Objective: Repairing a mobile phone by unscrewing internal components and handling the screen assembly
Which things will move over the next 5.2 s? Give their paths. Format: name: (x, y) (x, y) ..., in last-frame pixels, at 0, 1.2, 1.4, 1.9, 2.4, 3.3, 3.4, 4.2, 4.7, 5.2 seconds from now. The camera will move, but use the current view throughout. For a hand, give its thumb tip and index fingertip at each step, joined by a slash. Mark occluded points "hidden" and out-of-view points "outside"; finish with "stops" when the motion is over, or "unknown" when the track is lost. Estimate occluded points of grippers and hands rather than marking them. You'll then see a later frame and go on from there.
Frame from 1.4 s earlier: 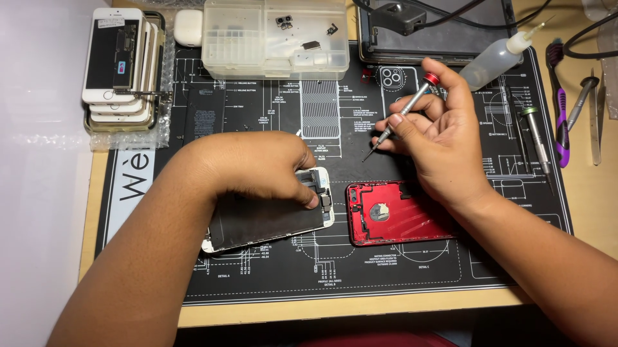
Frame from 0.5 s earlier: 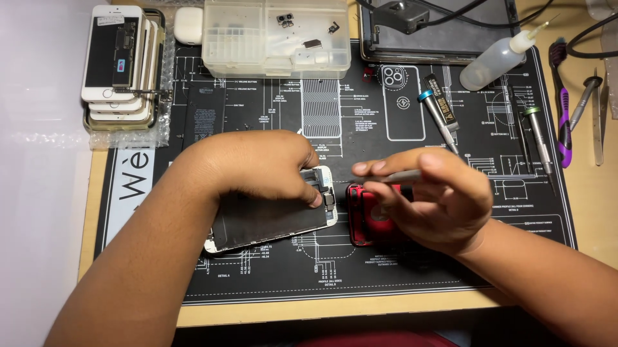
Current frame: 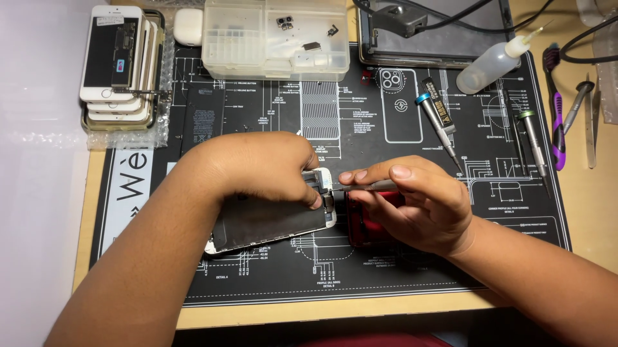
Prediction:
red-capped precision screwdriver: (379, 186) (366, 194) (366, 191) (368, 192) (365, 195) (422, 109) (421, 111) (420, 114) (419, 112) (408, 111)
right hand: (358, 198)/(401, 172) (359, 197)/(379, 189) (367, 198)/(380, 183) (359, 205)/(381, 185) (349, 200)/(368, 188) (418, 109)/(466, 58) (418, 111)/(462, 61) (413, 112)/(460, 62) (414, 115)/(463, 63) (404, 117)/(443, 71)

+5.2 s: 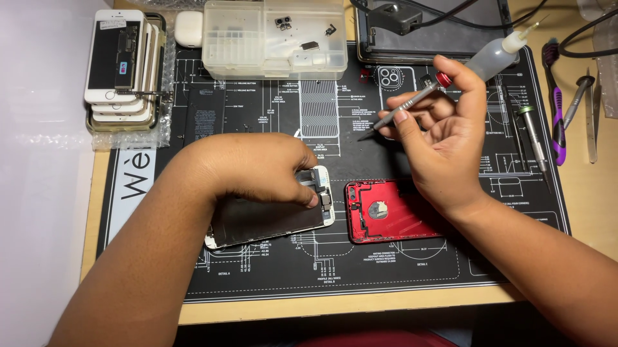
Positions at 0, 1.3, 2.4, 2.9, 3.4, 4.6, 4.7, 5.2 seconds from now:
red-capped precision screwdriver: (405, 108) (405, 112) (378, 196) (370, 197) (362, 201) (360, 206) stops
right hand: (400, 115)/(438, 68) (397, 111)/(435, 62) (362, 199)/(402, 188) (358, 204)/(389, 192) (347, 208)/(369, 199) (352, 208)/(367, 205) (346, 210)/(365, 202) (353, 213)/(365, 211)

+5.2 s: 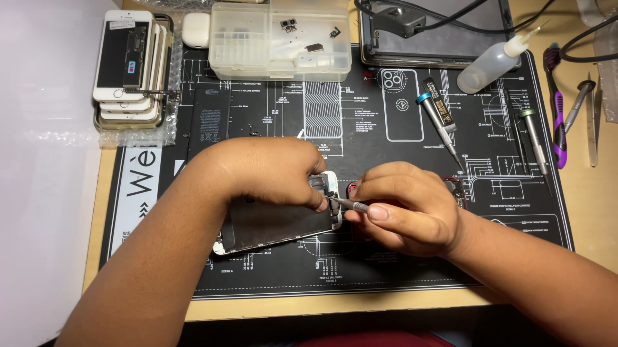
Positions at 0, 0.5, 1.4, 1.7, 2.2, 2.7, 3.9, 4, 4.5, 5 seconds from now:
red-capped precision screwdriver: (365, 208) (365, 204) (428, 124) (406, 108) (399, 111) (408, 111) (414, 109) (413, 111) (406, 119) (411, 115)
right hand: (358, 212)/(371, 210) (353, 211)/(369, 205) (419, 132)/(484, 88) (402, 112)/(440, 64) (394, 117)/(429, 71) (403, 109)/(443, 64) (403, 108)/(444, 61) (400, 107)/(441, 65) (394, 112)/(428, 73) (399, 109)/(434, 70)

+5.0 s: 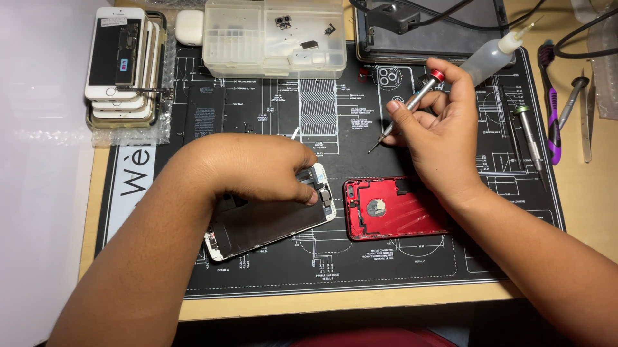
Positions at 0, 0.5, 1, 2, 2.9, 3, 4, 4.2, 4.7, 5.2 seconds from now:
white phone screen assembly: (268, 212) (268, 212) (268, 213) (268, 213) (269, 212) (269, 212) (349, 175) (353, 169) stops
red-capped precision screwdriver: (406, 112) (397, 122) (391, 129) (396, 121) (395, 121) (395, 121) (463, 193) (425, 220) (382, 224) (374, 222)
left hand: (314, 202)/(291, 192) (315, 203)/(297, 189) (314, 203)/(299, 188) (315, 203)/(298, 188) (315, 202)/(292, 190) (316, 203)/(291, 190) (361, 129)/(347, 130) (356, 122)/(340, 121) (353, 123)/(337, 123) (353, 123)/(336, 123)
right hand: (394, 105)/(429, 67) (389, 113)/(413, 70) (378, 126)/(397, 79) (387, 113)/(414, 70) (386, 113)/(414, 69) (386, 114)/(415, 69) (430, 195)/(531, 189) (401, 225)/(479, 224) (361, 231)/(410, 218) (355, 229)/(398, 219)

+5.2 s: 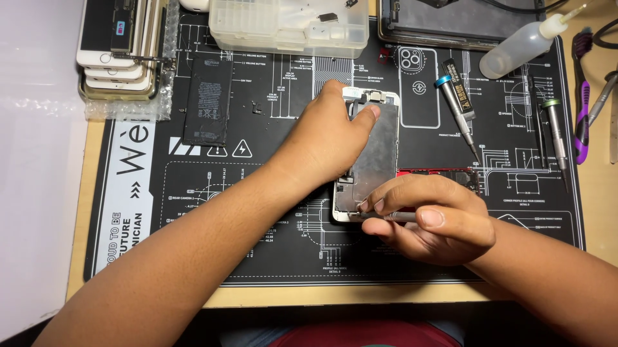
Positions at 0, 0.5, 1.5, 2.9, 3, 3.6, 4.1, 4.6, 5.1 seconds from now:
red-capped precision screwdriver: (398, 217) (391, 219) (387, 221) (381, 223) (381, 223) (380, 225) (383, 225) (380, 230) (381, 233)
right hand: (373, 222)/(430, 216) (371, 223)/(413, 217) (390, 229)/(361, 213) (377, 238)/(359, 213) (368, 233)/(358, 204) (372, 221)/(387, 230) (372, 228)/(389, 234) (369, 231)/(384, 237) (371, 236)/(387, 244)

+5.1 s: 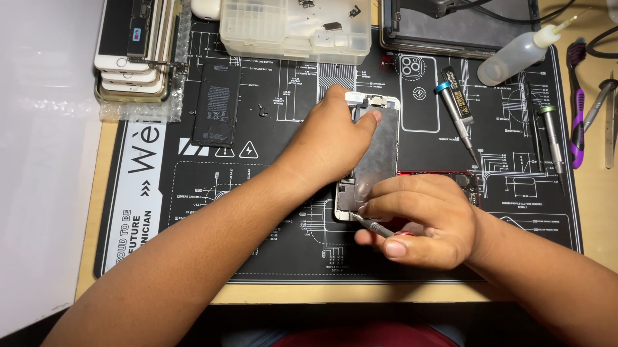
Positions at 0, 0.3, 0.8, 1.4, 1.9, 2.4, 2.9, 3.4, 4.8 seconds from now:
white phone screen assembly: (370, 158) (369, 158) (370, 158) (368, 157) (369, 157) (368, 157) (367, 158) (367, 159) (322, 186)
red-capped precision screwdriver: (380, 229) (381, 230) (382, 228) (382, 230) (383, 228) (381, 229) (385, 230) (402, 232) (501, 131)
left hand: (372, 116)/(349, 104) (377, 117)/(353, 106) (373, 114)/(348, 102) (373, 113)/(348, 102) (372, 114)/(348, 103) (373, 116)/(348, 105) (371, 115)/(347, 105) (372, 114)/(349, 107) (358, 177)/(364, 148)
right hand: (371, 234)/(386, 238) (371, 236)/(385, 241) (371, 237)/(384, 242) (371, 236)/(388, 241) (373, 233)/(384, 243) (369, 233)/(382, 246) (372, 233)/(389, 247) (385, 232)/(412, 247) (514, 142)/(526, 142)

